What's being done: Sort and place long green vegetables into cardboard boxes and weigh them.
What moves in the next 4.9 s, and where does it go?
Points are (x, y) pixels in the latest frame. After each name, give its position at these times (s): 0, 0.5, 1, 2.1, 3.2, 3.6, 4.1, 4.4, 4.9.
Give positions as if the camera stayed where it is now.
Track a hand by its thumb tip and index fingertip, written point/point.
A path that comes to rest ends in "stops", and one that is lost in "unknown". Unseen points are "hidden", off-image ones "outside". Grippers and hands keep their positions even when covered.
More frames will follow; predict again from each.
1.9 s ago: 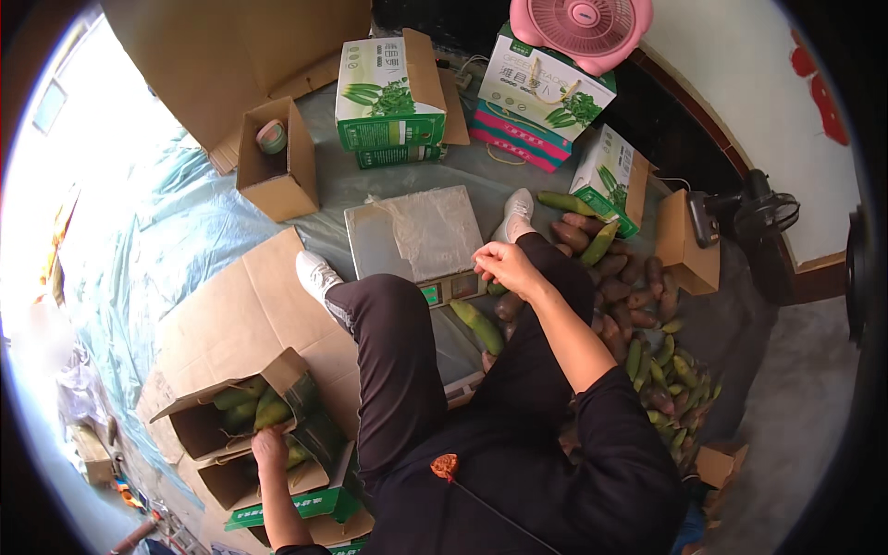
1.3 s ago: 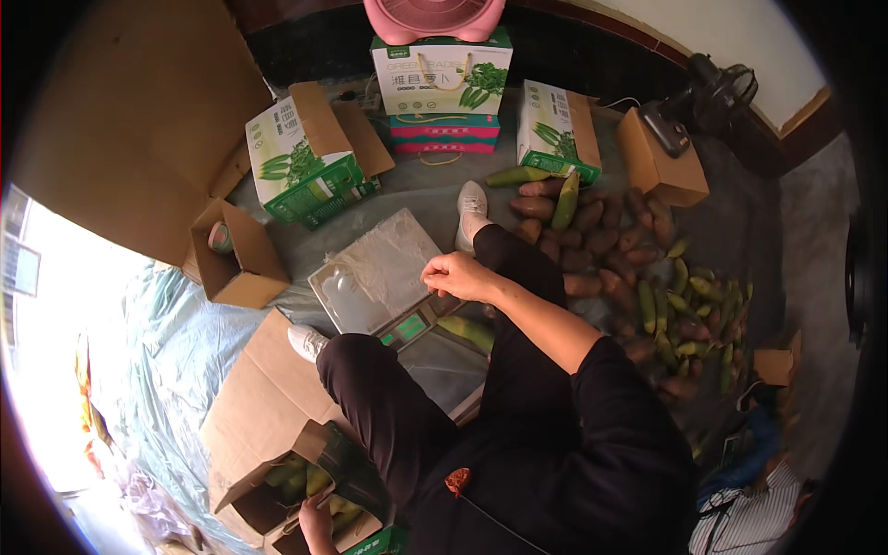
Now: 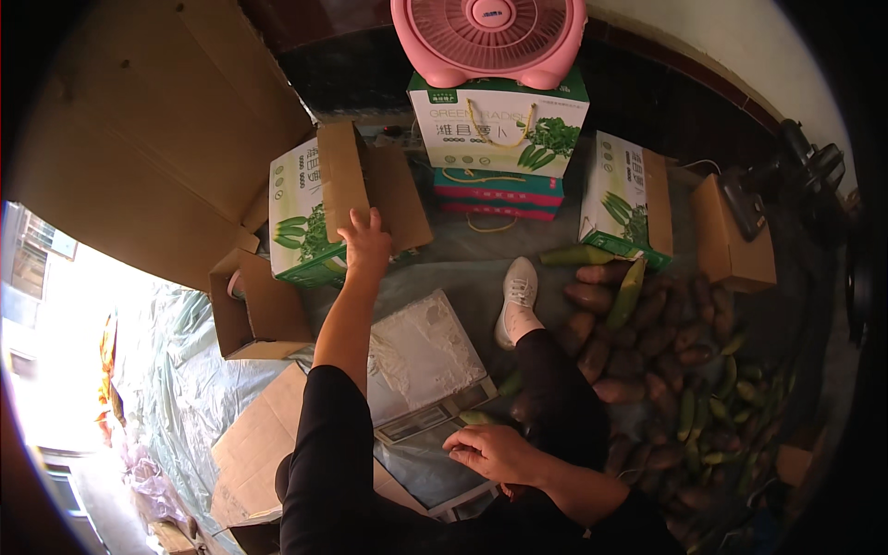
green and white carton with yellow rope handles: (333, 203) (335, 232) (361, 360) (386, 372) (364, 346) (362, 343) (366, 348) (389, 354) (382, 370)
green radish with a long root: hidden hidden hidden hidden (578, 491) (575, 491) (596, 468) (637, 429) (376, 406)
left hand: (377, 248)/(381, 237) (340, 296)/(342, 288) (410, 456)/(402, 452) (357, 422)/(352, 413) (358, 408)/(350, 399) (353, 407)/(346, 396) (358, 412)/(350, 400) (373, 420)/(368, 409) (377, 425)/(373, 420)
right hand: (452, 457)/(449, 448) (445, 443)/(440, 435) (441, 443)/(454, 404) (493, 404)/(514, 357) (606, 435)/(607, 430) (579, 479)/(578, 486) (579, 467)/(602, 462) (614, 418)/(642, 394) (414, 387)/(394, 365)

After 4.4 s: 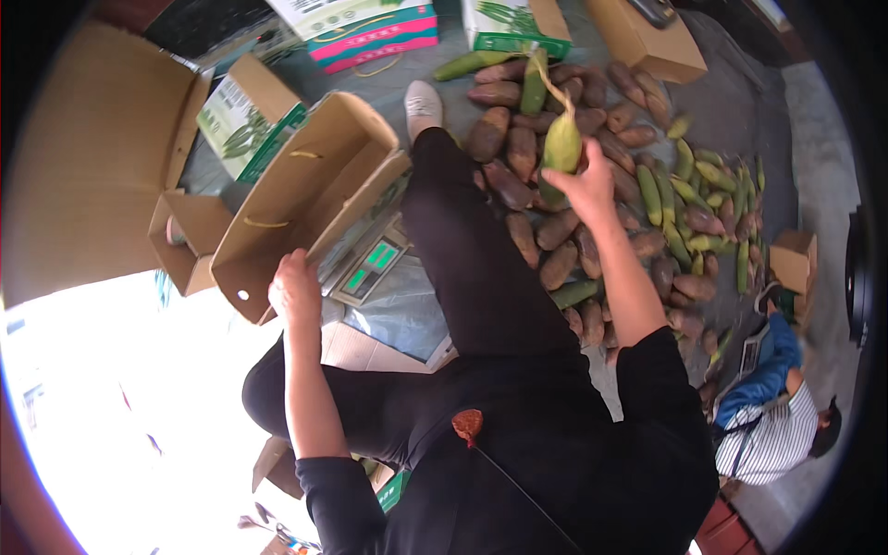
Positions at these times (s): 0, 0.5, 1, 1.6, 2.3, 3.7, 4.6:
green radish with a long root: (559, 153) (272, 209) hidden hidden hidden hidden hidden
slender green radish: (573, 293) (573, 293) (573, 293) (573, 293) (568, 287) (378, 160) hidden
right hand: (544, 172)/(567, 144) (314, 195)/(286, 180) (459, 159)/(451, 132) (579, 292)/(587, 290) (580, 278)/(586, 283) (389, 123)/(411, 103) (481, 253)/(486, 242)

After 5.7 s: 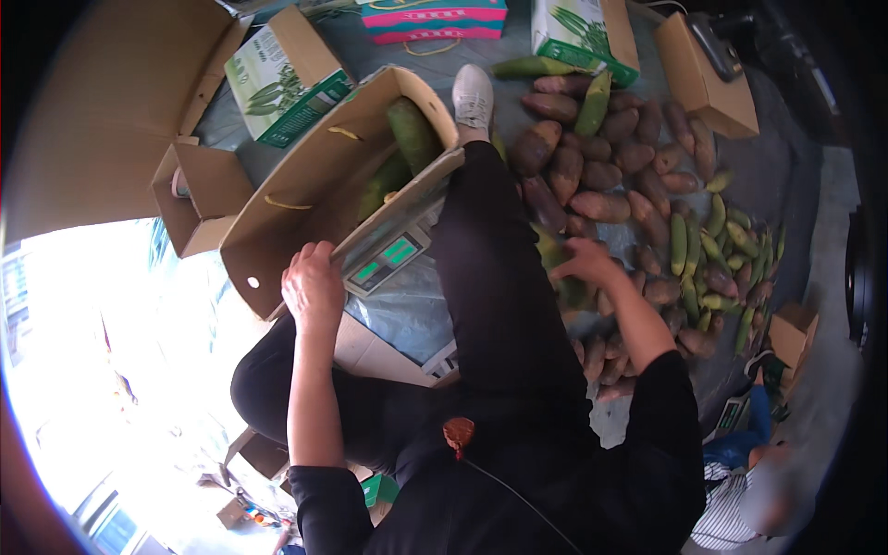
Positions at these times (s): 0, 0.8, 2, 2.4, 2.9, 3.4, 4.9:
plump green radish: (558, 264) (308, 220) (352, 175) stops
tapered green radish: (594, 104) (594, 104) (594, 104) (594, 104) (594, 106) (586, 118) (400, 187)
right hand: (557, 271)/(562, 247) (338, 202)/(320, 189) (422, 96)/(426, 74) (590, 146)/(600, 144) (579, 121)/(609, 125) (584, 133)/(585, 134) (552, 159)/(547, 149)

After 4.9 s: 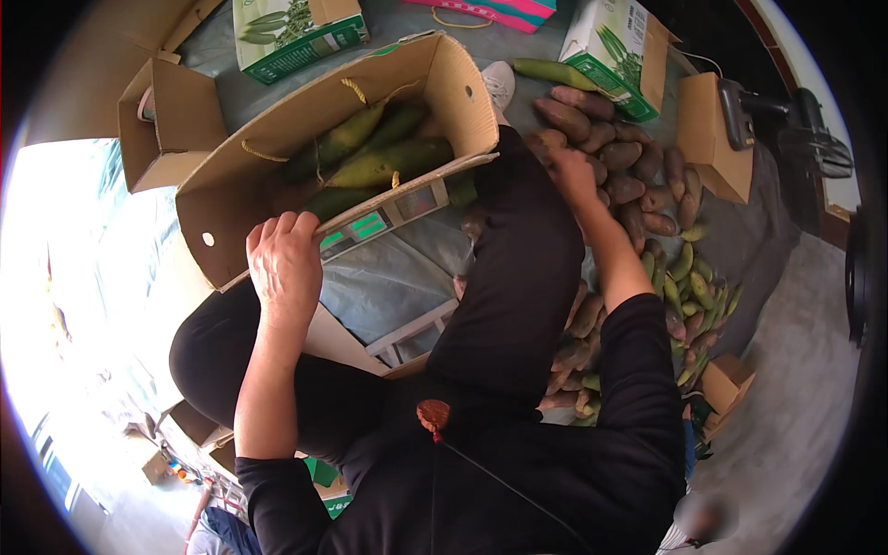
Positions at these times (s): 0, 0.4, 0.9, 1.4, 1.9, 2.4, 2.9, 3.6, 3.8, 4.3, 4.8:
green and white carton with yellow rope handles: (340, 155) (348, 154) (340, 154) (337, 150) (334, 153) (327, 166) (334, 153) (342, 171) (346, 182) (346, 174) (335, 157)
thick green radish: hidden hidden hidden (512, 160) (625, 143) (394, 59) (346, 156) stops
long green radish: (554, 74) (554, 74) (554, 74) (554, 74) (554, 74) (554, 74) (554, 74) (552, 75) (543, 77) (551, 89) (562, 44)
left hand: (312, 234)/(311, 228) (316, 240)/(314, 234) (312, 236)/(309, 231) (311, 234)/(311, 230) (316, 230)/(317, 227) (316, 230)/(317, 225) (318, 235)/(316, 224) (304, 268)/(312, 248) (302, 272)/(311, 250) (307, 270)/(316, 242) (315, 256)/(310, 225)
right hand: (550, 170)/(548, 159) (488, 206)/(483, 195) (492, 217)/(482, 206) (531, 208)/(518, 184) (635, 162)/(660, 140) (409, 79)/(431, 28) (542, 76)/(546, 67) (563, 83)/(567, 78) (557, 73)/(555, 67) (565, 93)/(564, 78) (582, 80)/(606, 37)

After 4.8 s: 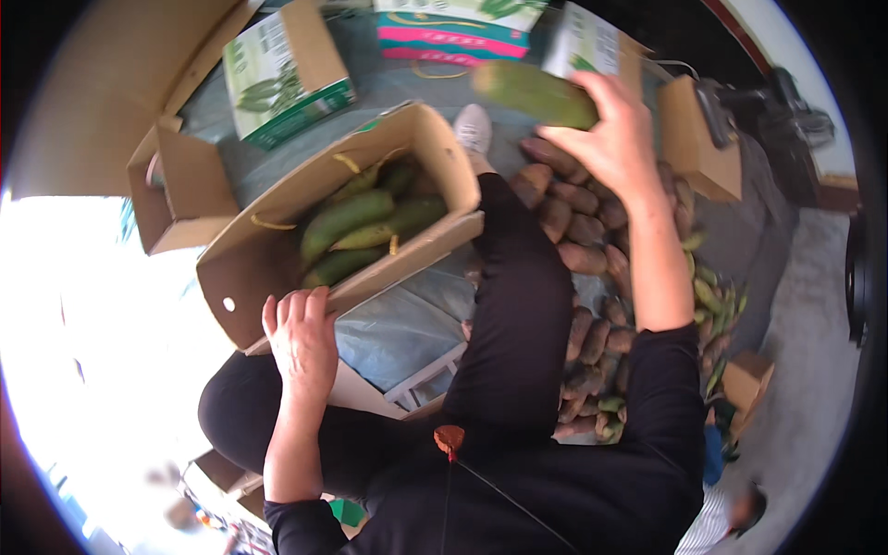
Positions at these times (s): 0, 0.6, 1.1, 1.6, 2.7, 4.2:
green and white carton with yellow rope handles: (340, 225) (359, 222) (345, 231) (352, 225) (349, 227) (338, 242)
long green radish: (534, 93) (292, 281) hidden hidden (333, 271) (333, 271)
light green radish: (649, 298) (649, 298) (649, 298) (649, 298) (640, 307) (386, 236)
left hand: (330, 316)/(323, 288) (321, 315)/(312, 277) (323, 305)/(311, 272) (331, 297)/(313, 265) (321, 313)/(311, 284) (336, 304)/(325, 281)
right hand: (554, 128)/(572, 82) (298, 268)/(288, 235) (601, 230)/(608, 215) (585, 305)/(590, 300) (639, 296)/(649, 272) (566, 203)/(569, 181)

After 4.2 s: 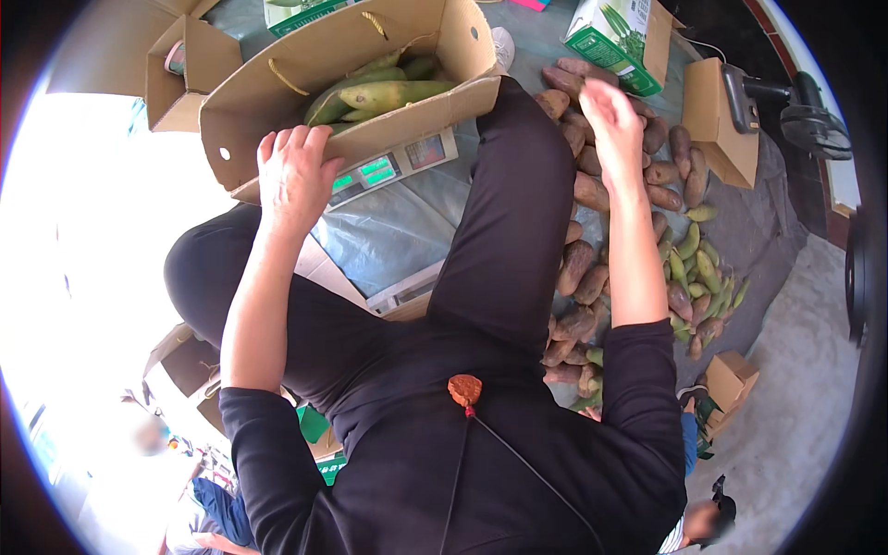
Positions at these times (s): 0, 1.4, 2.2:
green and white carton with yellow rope handles: (350, 94) (365, 76) (352, 92)
left hand: (334, 159)/(328, 131) (304, 145)/(285, 116) (240, 142)/(233, 135)
right hand: (582, 94)/(586, 81) (559, 190)/(559, 183) (477, 38)/(484, 25)

